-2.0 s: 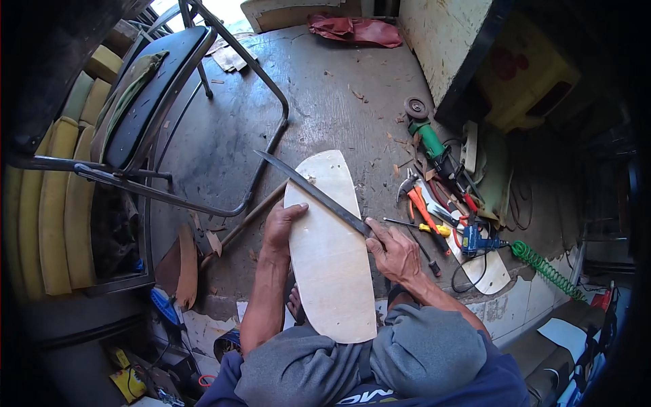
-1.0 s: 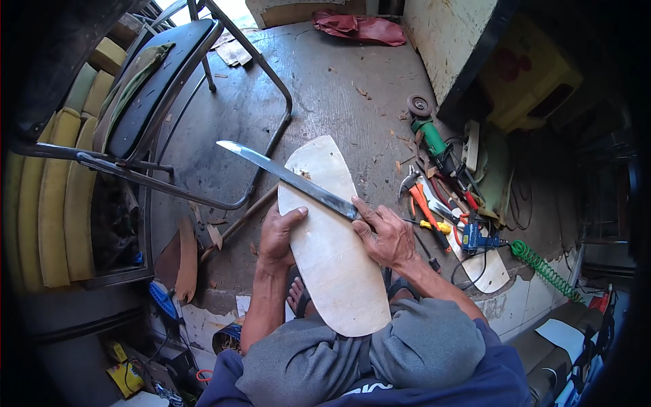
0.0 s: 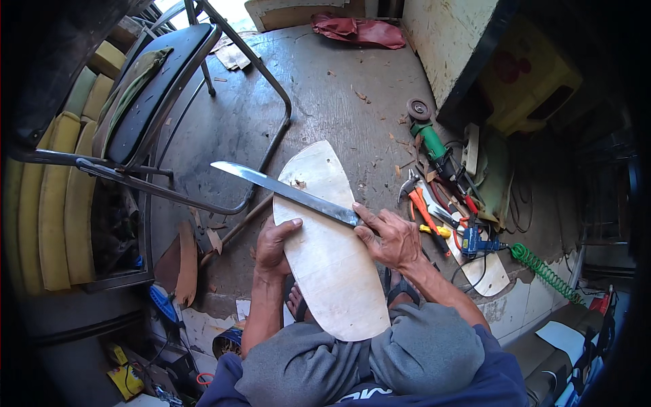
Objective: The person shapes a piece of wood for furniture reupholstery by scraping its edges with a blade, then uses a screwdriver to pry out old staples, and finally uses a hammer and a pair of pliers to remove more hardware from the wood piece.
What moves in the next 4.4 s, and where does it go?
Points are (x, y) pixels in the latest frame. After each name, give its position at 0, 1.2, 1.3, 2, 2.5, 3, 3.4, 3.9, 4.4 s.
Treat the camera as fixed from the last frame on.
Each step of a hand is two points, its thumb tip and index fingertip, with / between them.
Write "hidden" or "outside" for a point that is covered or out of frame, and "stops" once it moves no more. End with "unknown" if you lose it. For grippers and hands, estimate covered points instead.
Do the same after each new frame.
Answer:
curved plywood panel: (330, 242) (332, 241) (331, 240) (323, 238) (324, 241) (322, 243) (332, 242) (314, 220) (327, 227)
long knife with wooden handle: (308, 200) (300, 199) (301, 199) (315, 203) (319, 203) (306, 200) (342, 141) (375, 152) (389, 174)
left hand: (299, 223)/(303, 199) (305, 222)/(310, 203) (305, 222)/(309, 202) (291, 224)/(299, 198) (294, 226)/(299, 201) (288, 229)/(293, 204) (303, 228)/(307, 203) (283, 229)/(285, 199) (306, 203)/(300, 191)
right hand: (357, 232)/(356, 205) (351, 228)/(349, 199) (353, 227)/(351, 198) (372, 226)/(371, 197) (375, 229)/(372, 200) (360, 227)/(357, 198) (372, 181)/(378, 156) (380, 174)/(389, 156) (335, 198)/(338, 178)

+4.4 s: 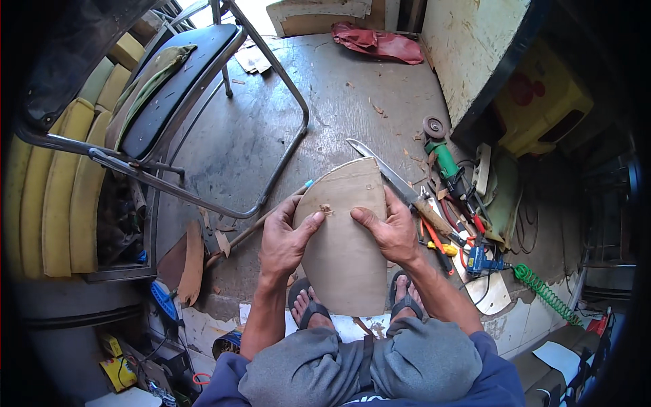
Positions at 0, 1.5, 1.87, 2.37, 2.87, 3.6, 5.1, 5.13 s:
curved plywood panel: (344, 239) (350, 246) (348, 250) (343, 255) (343, 266) (344, 262) (354, 262) (355, 264)
left hand: (325, 214)/(319, 201) (320, 228)/(323, 214) (312, 208)/(319, 213) (310, 212)/(318, 223) (320, 230)/(321, 233) (316, 228)/(323, 228) (332, 234)/(337, 231) (334, 233)/(339, 231)
right hand: (354, 211)/(357, 191) (353, 218)/(359, 203) (348, 222)/(351, 207) (344, 223)/(343, 214) (346, 231)/(346, 224) (351, 226)/(347, 221) (360, 239)/(360, 229) (358, 239)/(358, 229)

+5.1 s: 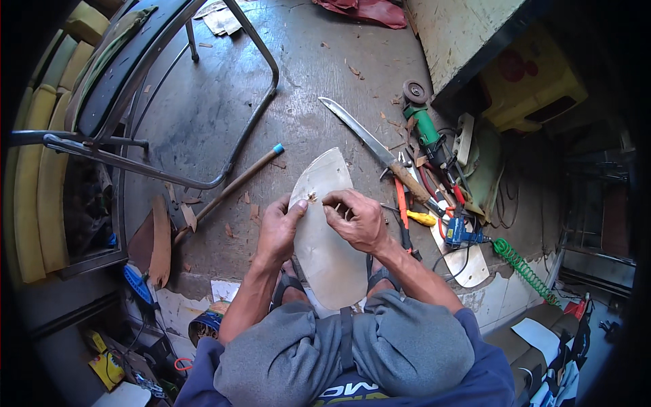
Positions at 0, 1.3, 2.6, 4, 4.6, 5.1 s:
curved plywood panel: (328, 234) (336, 236) (280, 182) (263, 166) (264, 169) (253, 149)
yellow-handled screwdriver: (411, 214) (411, 214) (406, 211) (340, 209) (345, 202) (334, 215)
orange-handled claw hammer: (402, 205) (402, 205) (411, 191) (402, 201) stops
small dark screw: hidden (333, 197) (259, 156) (253, 155) stops
left hand: (304, 201)/(310, 198) (325, 214)/(323, 200) (257, 167)/(257, 159) (245, 168)/(241, 159) (245, 169)/(243, 161) (241, 170)/(238, 156)
right hand: (331, 207)/(330, 197) (337, 203)/(341, 195) (420, 217)/(425, 208) (382, 234)/(382, 206) (386, 225)/(382, 195) (363, 239)/(366, 208)

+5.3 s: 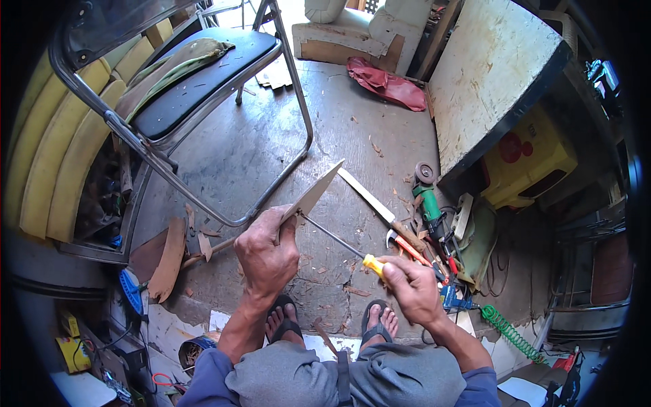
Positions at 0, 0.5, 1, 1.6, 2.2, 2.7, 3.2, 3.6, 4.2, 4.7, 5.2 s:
curved plywood panel: (303, 203) (300, 202) (296, 200) (294, 199) (297, 200) (292, 198) (292, 194) (290, 196) (292, 196) (295, 199) (292, 201)
yellow-handled screwdriver: (364, 258) (355, 263) (357, 254) (346, 261) (353, 254) (342, 264) (340, 260) (337, 262) (344, 253) (346, 260) (344, 261)
small dark screw: (300, 212) (295, 210) (291, 208) (288, 207) (292, 209) (286, 207) (286, 204) (284, 206) (284, 206) hidden hidden
left hand: (288, 218)/(290, 207) (286, 216)/(288, 206) (282, 214)/(283, 205) (280, 213)/(280, 204) (282, 215)/(282, 207) (277, 211)/(278, 203) (277, 211)/(277, 203) (275, 211)/(277, 205) (276, 212)/(275, 205) (280, 213)/(280, 206) (280, 215)/(281, 207)
right hand: (376, 278)/(384, 253) (364, 284)/(371, 263) (368, 277)/(369, 261) (362, 277)/(360, 259) (360, 273)/(360, 261) (352, 285)/(349, 269) (346, 280)/(353, 259) (347, 281)/(346, 274) (351, 276)/(358, 251) (353, 274)/(353, 260) (348, 283)/(354, 257)

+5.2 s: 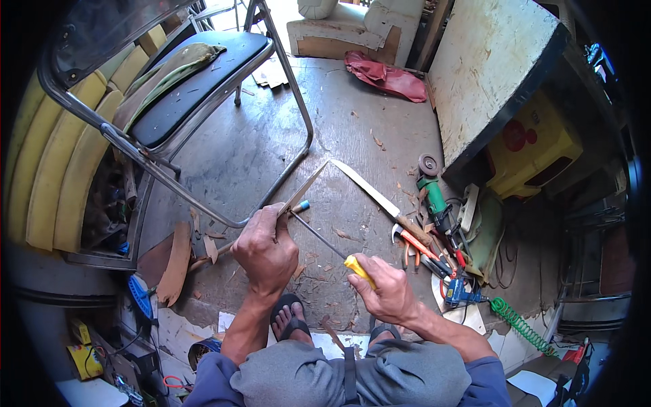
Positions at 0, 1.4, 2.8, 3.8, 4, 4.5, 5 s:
curved plywood panel: (291, 201) (293, 201) (294, 252) (319, 252) stops
yellow-handled screwdriver: (346, 259) (344, 265) (419, 276) stops
left hand: (279, 216)/(280, 208) (282, 219)/(284, 208) (283, 222)/(280, 222) (356, 275)/(347, 283) (342, 265)/(340, 280) (350, 268)/(352, 269) (355, 274)/(352, 278)
right hand: (351, 281)/(356, 255) (350, 283)/(340, 263) (388, 284)/(388, 276) (360, 284)/(360, 275) (360, 278)/(360, 269) stops

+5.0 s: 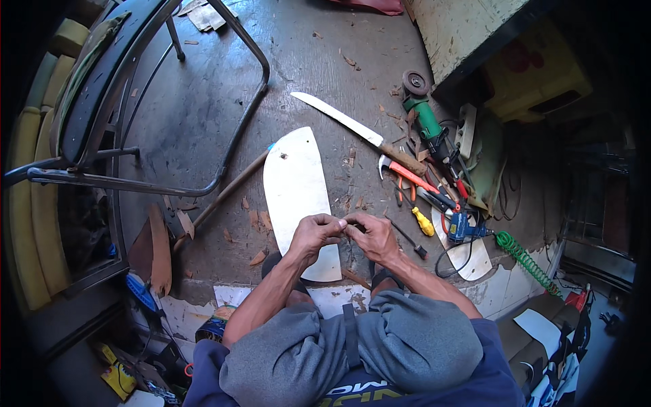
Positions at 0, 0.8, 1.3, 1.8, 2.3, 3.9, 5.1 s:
curved plywood panel: (299, 199) (303, 204) (312, 209) (323, 214) (337, 172) (328, 212) (352, 186)
small dark screw: (343, 225) (329, 185) (317, 152) (320, 172) (324, 211) hidden hidden
left hand: (344, 221)/(342, 225) (297, 139)/(300, 137) (312, 151)/(312, 144) (315, 165)/(316, 152) (323, 219)/(322, 199) (325, 220)/(322, 193) (319, 211)/(312, 184)
right hand: (345, 227)/(345, 218) (350, 182)/(343, 177) (337, 174)/(336, 164) (336, 172)/(342, 151) (360, 252)/(350, 236) (343, 212)/(347, 201) (333, 204)/(344, 196)

